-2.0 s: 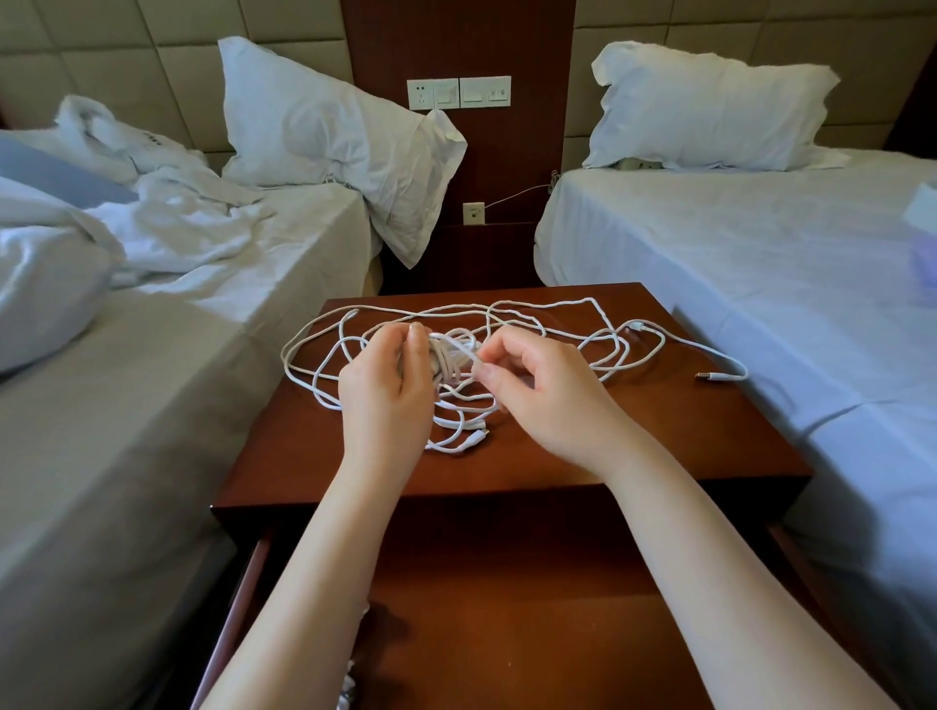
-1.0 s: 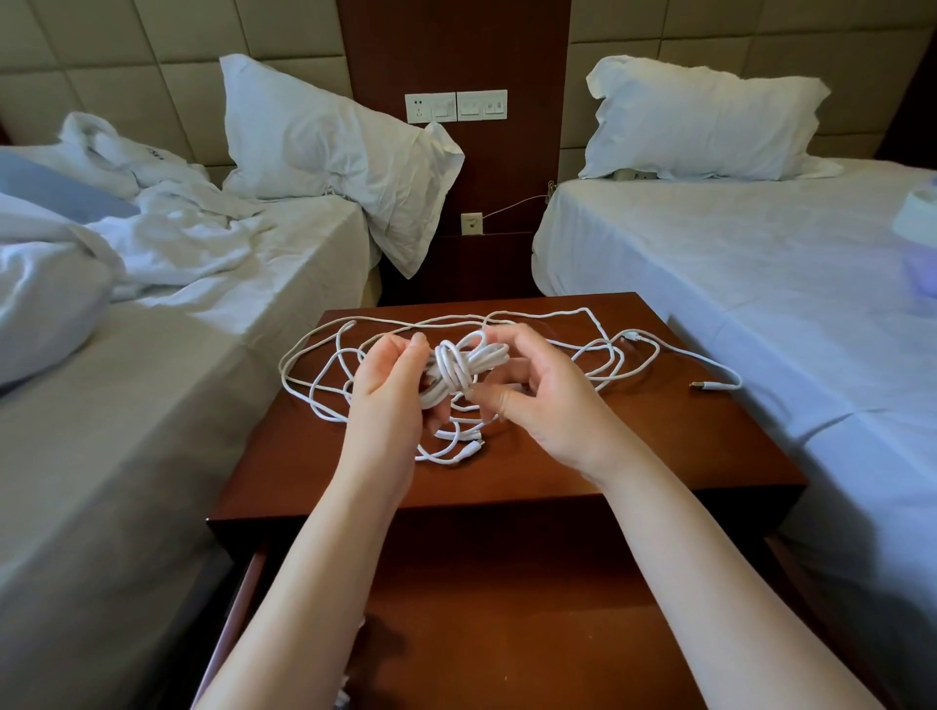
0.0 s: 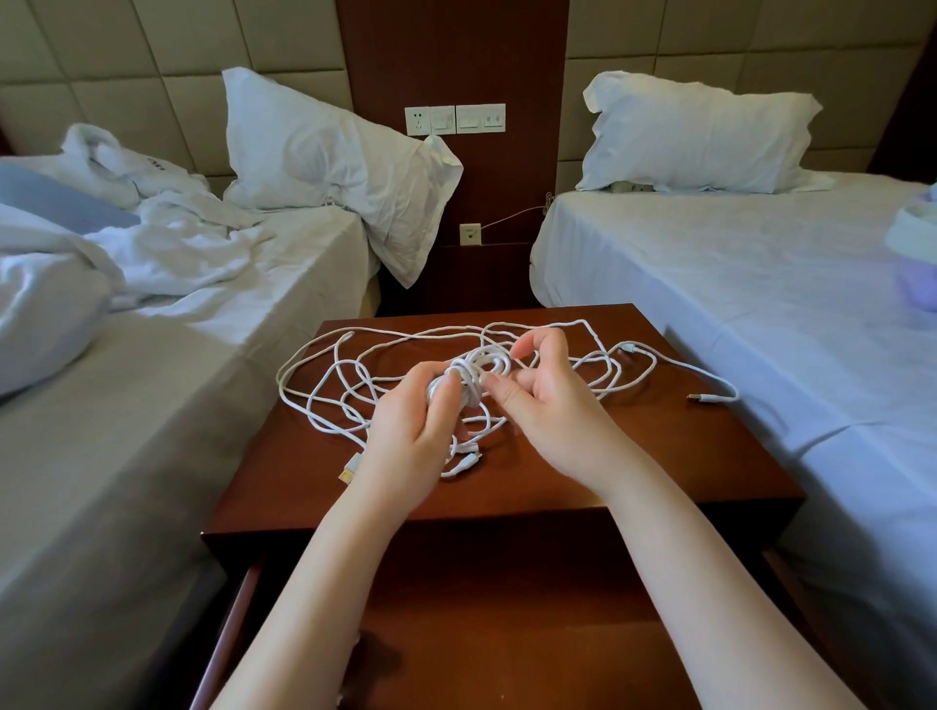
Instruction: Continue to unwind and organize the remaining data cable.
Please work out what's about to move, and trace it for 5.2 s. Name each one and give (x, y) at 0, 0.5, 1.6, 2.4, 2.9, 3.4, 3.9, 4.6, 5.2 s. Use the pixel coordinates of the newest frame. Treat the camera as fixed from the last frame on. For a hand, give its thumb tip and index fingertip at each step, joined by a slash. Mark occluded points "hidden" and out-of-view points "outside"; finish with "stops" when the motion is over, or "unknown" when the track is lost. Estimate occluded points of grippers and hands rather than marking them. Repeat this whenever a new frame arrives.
white data cable: (467, 375) (453, 413) (450, 430) (449, 428) (446, 424) (443, 416) (451, 420) (452, 411) (403, 614)
left hand: (454, 365)/(472, 374) (460, 399)/(469, 392) (440, 400)/(460, 433) (447, 391)/(465, 425) (438, 389)/(459, 418) (432, 385)/(442, 401) (444, 381)/(437, 405) (437, 384)/(428, 413) (365, 521)/(372, 566)
right hand: (484, 371)/(502, 353) (491, 408)/(479, 418) (464, 407)/(462, 411) (462, 421)/(456, 413) (484, 405)/(457, 389) (476, 384)/(461, 401) (465, 396)/(460, 424) (474, 388)/(457, 391) (408, 589)/(408, 580)

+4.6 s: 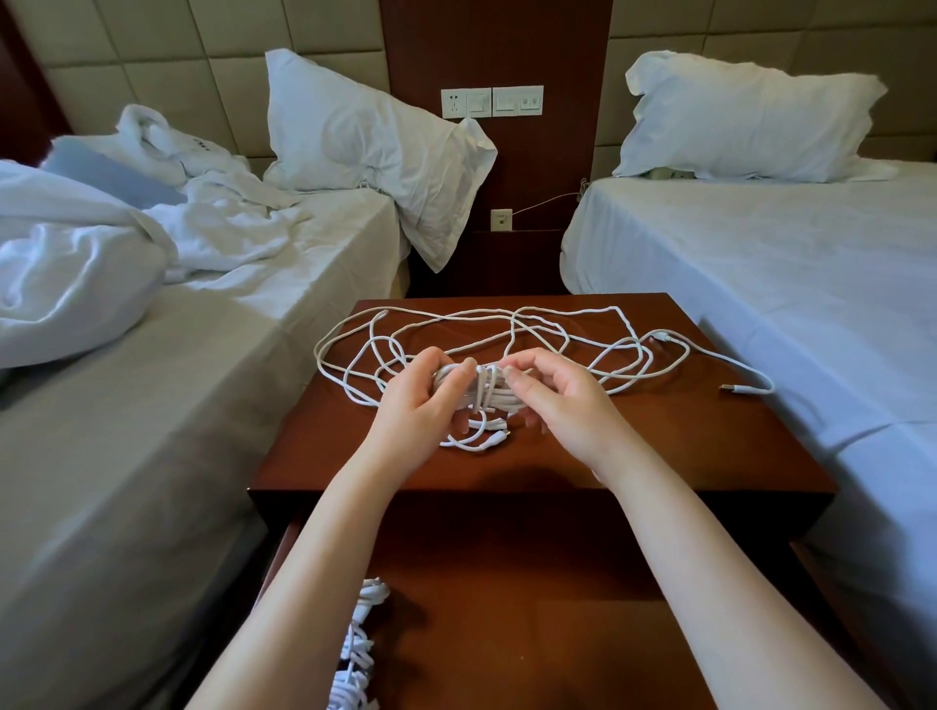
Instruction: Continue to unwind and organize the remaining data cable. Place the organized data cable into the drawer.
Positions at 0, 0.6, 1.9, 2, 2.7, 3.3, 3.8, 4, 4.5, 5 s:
white data cable: (485, 386) (433, 572) outside stops
white data cable: (512, 341) (512, 341) (512, 341) (512, 341) (456, 389) (450, 390) (442, 391) (435, 371) (455, 379) (437, 377)
left hand: (470, 361)/(461, 389) (399, 486)/(404, 528) (402, 535)/(387, 570) (409, 508)/(399, 528) (421, 419)/(420, 403) (407, 389)/(406, 394) (424, 358)/(424, 378) (423, 363)/(423, 382) (400, 340)/(404, 364) (431, 347)/(418, 389)
right hand: (506, 367)/(490, 369) (438, 550)/(437, 543) (416, 616)/(421, 618) (428, 559)/(429, 556) (470, 406)/(470, 412) (492, 379)/(482, 383) (458, 390)/(460, 375) (452, 367)/(457, 357) (524, 370)/(541, 353) (439, 333)/(440, 341)

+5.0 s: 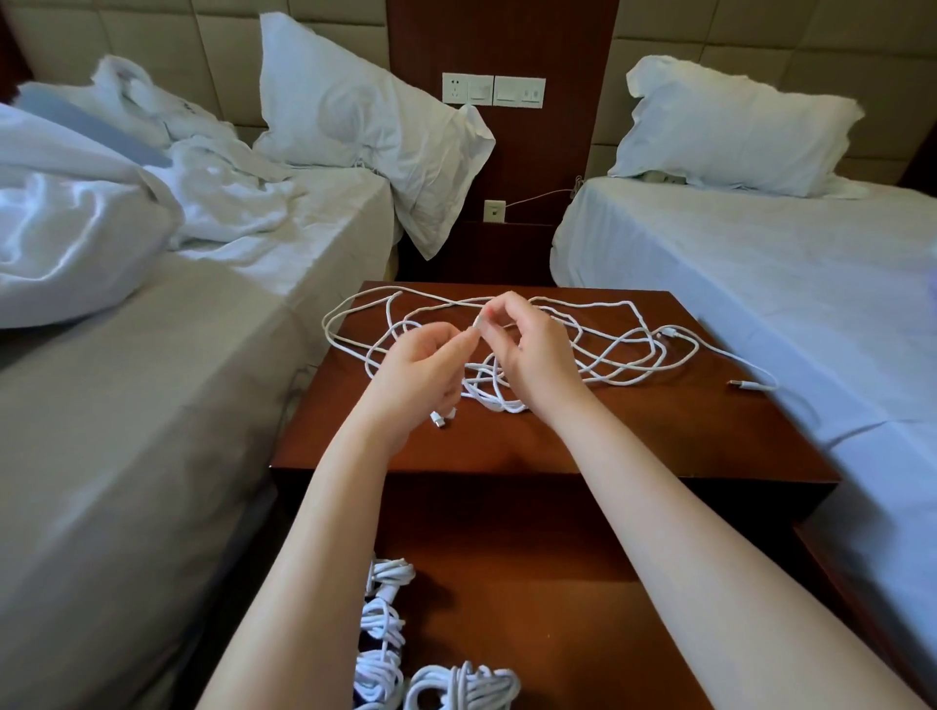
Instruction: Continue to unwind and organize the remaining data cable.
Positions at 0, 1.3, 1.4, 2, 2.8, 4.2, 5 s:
white data cable: (480, 359) (484, 381) (482, 380) (494, 382) (531, 376) (526, 368) (476, 374)
left hand: (475, 328)/(463, 369) (433, 335)/(442, 363) (420, 326)/(432, 333) (441, 359)/(437, 370) (537, 395)/(518, 440) (508, 363)/(504, 410) (464, 313)/(467, 323)
right hand: (476, 316)/(475, 324) (524, 391)/(528, 403) (523, 395)/(527, 404) (547, 381)/(534, 384) (556, 348)/(542, 338) (549, 353)/(548, 346) (466, 417)/(475, 427)

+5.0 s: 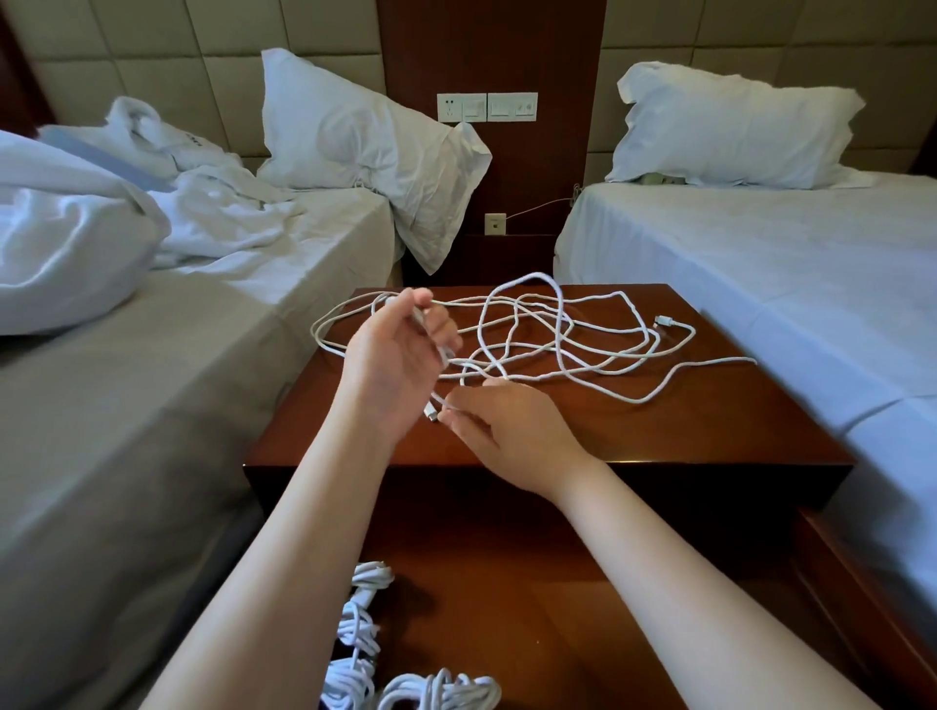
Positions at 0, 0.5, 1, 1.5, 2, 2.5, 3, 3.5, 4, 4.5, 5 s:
white data cable: (447, 359) (466, 372) (485, 388) (435, 343) (446, 353) (497, 373) (447, 341) (376, 332) (474, 382) (470, 332) (388, 322)
left hand: (431, 296)/(432, 305) (452, 354)/(459, 393) (505, 375)/(510, 416) (416, 282)/(434, 302) (444, 330)/(449, 373) (525, 359)/(516, 394) (432, 278)/(450, 302) (376, 309)/(411, 335) (498, 330)/(495, 394) (479, 293)/(487, 321) (394, 294)/(429, 320)
right hand: (442, 407)/(453, 418) (489, 359)/(504, 364) (503, 335)/(495, 349) (445, 388)/(451, 407) (496, 333)/(505, 345) (509, 310)/(502, 333) (455, 378)/(452, 400) (486, 367)/(506, 388) (515, 315)/(514, 319) (483, 360)/(475, 389) (455, 377)/(463, 384)

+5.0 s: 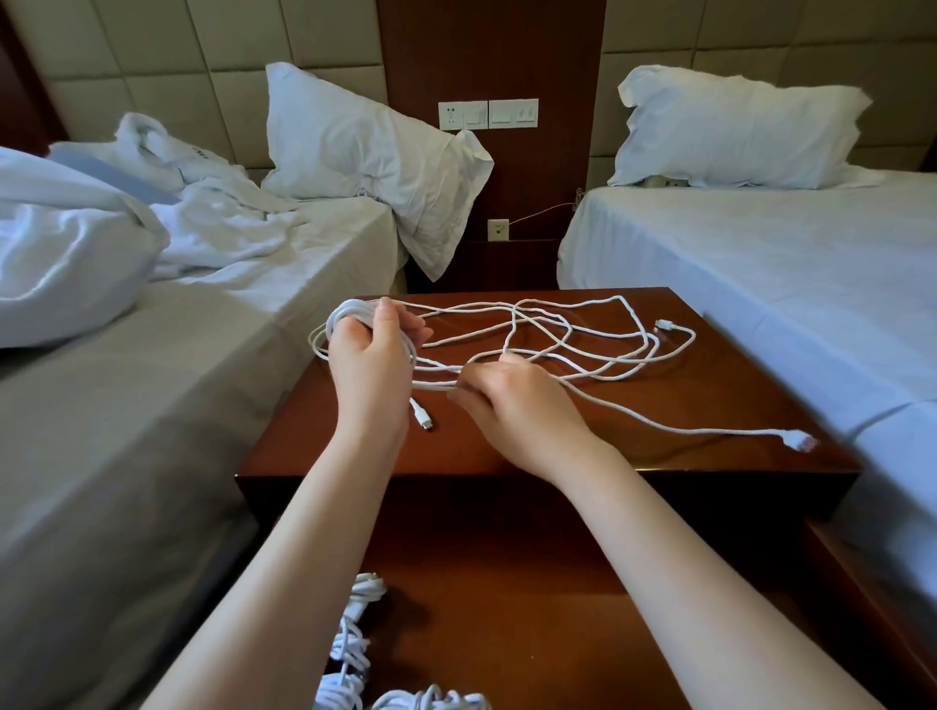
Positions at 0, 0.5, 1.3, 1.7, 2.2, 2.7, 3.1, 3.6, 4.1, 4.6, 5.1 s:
white data cable: (379, 329) (440, 378) (447, 401) (451, 405) (469, 413) (489, 364) (474, 363) (403, 342) (479, 349) (536, 414) (477, 357)
left hand: (385, 302)/(419, 327) (448, 352)/(453, 385) (464, 324)/(470, 429) (458, 311)/(473, 431) (446, 298)/(467, 364) (466, 318)/(465, 367) (430, 316)/(436, 366) (346, 304)/(377, 335) (447, 293)/(467, 331) (542, 373)/(546, 410) (451, 330)/(450, 373)
right hand: (448, 385)/(456, 392) (461, 375)/(479, 374) (458, 385)/(448, 360) (459, 382)/(455, 378) (469, 358)/(491, 392) (513, 319)/(525, 370) (493, 321)/(504, 363) (419, 396)/(420, 434) (488, 343)/(477, 371) (541, 314)/(546, 348) (496, 326)/(498, 362)

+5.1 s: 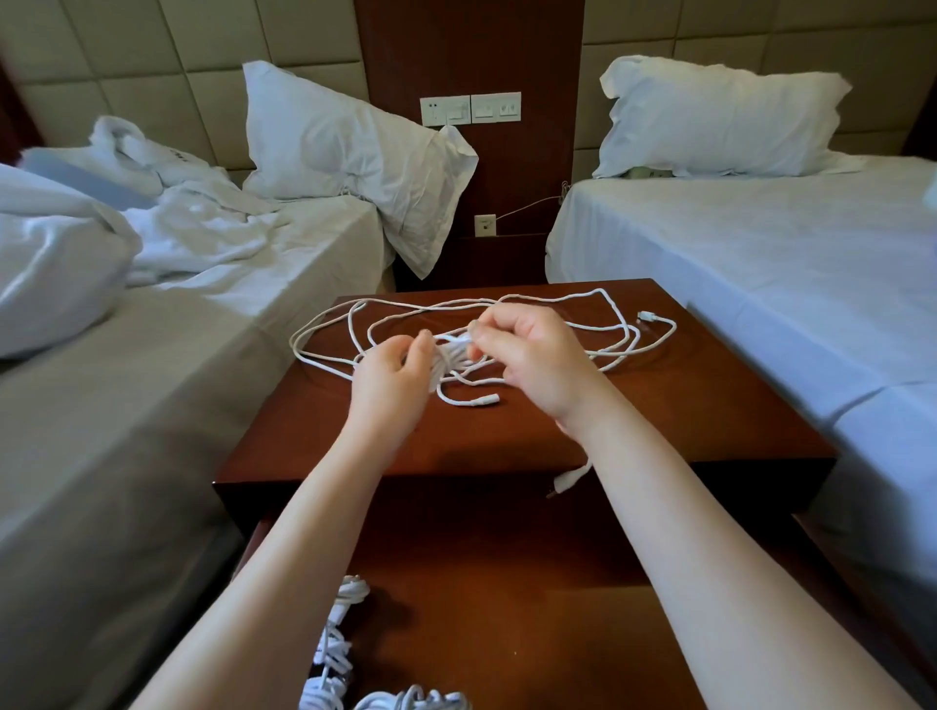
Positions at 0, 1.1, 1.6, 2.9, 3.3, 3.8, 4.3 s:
white data cable: (452, 356) (492, 387) (455, 365) (466, 403) (438, 368) (419, 330) (433, 344)
left hand: (426, 329)/(426, 372) (498, 335)/(467, 363) (432, 326)/(421, 359) (485, 368)/(448, 386) (417, 329)/(417, 342) (383, 306)/(398, 340) (405, 308)/(428, 347)
right hand: (469, 324)/(472, 360) (477, 329)/(477, 355) (473, 320)/(472, 358) (463, 364)/(472, 364) (463, 344)/(445, 349) (437, 351)/(432, 354) (438, 347)/(450, 336)

